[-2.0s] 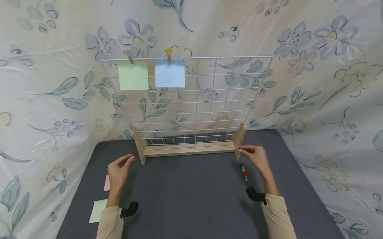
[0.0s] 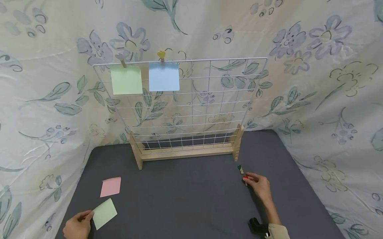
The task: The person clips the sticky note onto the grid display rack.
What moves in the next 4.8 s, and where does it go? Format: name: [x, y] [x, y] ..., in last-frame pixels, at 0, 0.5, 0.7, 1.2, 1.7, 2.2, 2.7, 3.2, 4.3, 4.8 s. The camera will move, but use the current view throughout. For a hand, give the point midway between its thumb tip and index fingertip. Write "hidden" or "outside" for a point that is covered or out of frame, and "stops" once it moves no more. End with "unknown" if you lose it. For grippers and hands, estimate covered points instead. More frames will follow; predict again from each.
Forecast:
light green sticky note: [104, 214] [109, 212] [112, 211] [131, 196] [153, 189] [167, 183] [177, 172] [183, 162] [196, 138] [201, 120]
wooden clothespin with red heart: [245, 180] [247, 180] [246, 178] [242, 172] [234, 163] [229, 156] [225, 145] [218, 135] [214, 113] [215, 98]
left hand: [87, 215] [95, 211] [99, 208] [121, 193] [143, 182] [159, 175] [169, 163] [176, 152] [183, 126] [188, 110]
right hand: [247, 177] [247, 179] [247, 177] [243, 171] [234, 163] [229, 156] [225, 144] [218, 134] [215, 112] [215, 96]

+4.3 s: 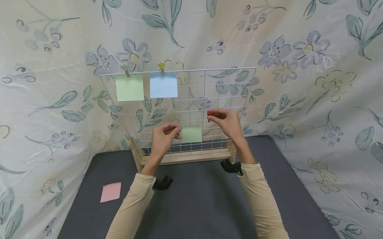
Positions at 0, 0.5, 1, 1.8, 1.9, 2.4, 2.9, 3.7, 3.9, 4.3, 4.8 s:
light green sticky note: [191, 135] [195, 119] [193, 101] [195, 89] [197, 89] [197, 85] stops
wooden clothespin with red heart: [209, 116] [209, 103] [215, 91] [213, 65] [210, 65] [198, 65] stops
left hand: [181, 128] [185, 113] [183, 93] [187, 79] [188, 79] [188, 74] [187, 74] [190, 73] [190, 73] [189, 75] [190, 83]
right hand: [210, 115] [210, 100] [216, 88] [215, 60] [211, 59] [198, 59] [197, 61] [198, 63] [198, 62] [207, 59] [216, 79]

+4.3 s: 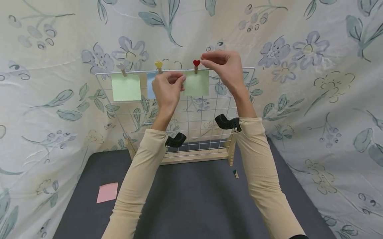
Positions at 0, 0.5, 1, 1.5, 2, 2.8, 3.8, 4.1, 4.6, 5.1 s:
pink sticky note: [107, 193] [107, 193] [107, 193] [107, 193] [107, 193] [107, 193] [107, 193] [113, 184] [115, 187] [122, 184]
left hand: [185, 74] [186, 81] [185, 92] [174, 106] [152, 129] [127, 167] [100, 188] [99, 188] [100, 189] [106, 191]
right hand: [204, 58] [213, 78] [213, 91] [220, 109] [228, 134] [238, 163] [237, 172] stops

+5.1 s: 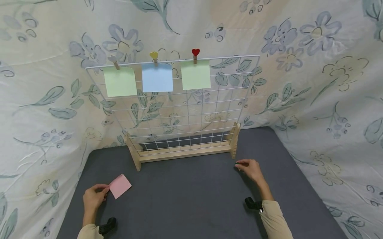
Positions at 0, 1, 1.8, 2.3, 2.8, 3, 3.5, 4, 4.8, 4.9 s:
pink sticky note: [120, 187] [137, 183] [167, 169] [182, 157] [201, 146] [202, 141] [212, 121] [223, 103] [232, 80] [232, 79]
wooden clothespin with green heart: [236, 166] [234, 157] [233, 147] [231, 136] [231, 127] [233, 122] [236, 103] [242, 87] [245, 55] [243, 54]
left hand: [107, 189] [128, 182] [160, 163] [175, 149] [193, 138] [195, 133] [203, 112] [212, 94] [222, 67] [222, 65]
right hand: [238, 165] [236, 156] [235, 145] [232, 135] [233, 125] [235, 119] [238, 99] [244, 81] [245, 50] [244, 49]

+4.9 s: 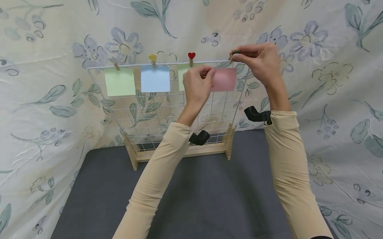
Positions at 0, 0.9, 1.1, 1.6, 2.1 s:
right hand: [235, 53] [230, 52] stops

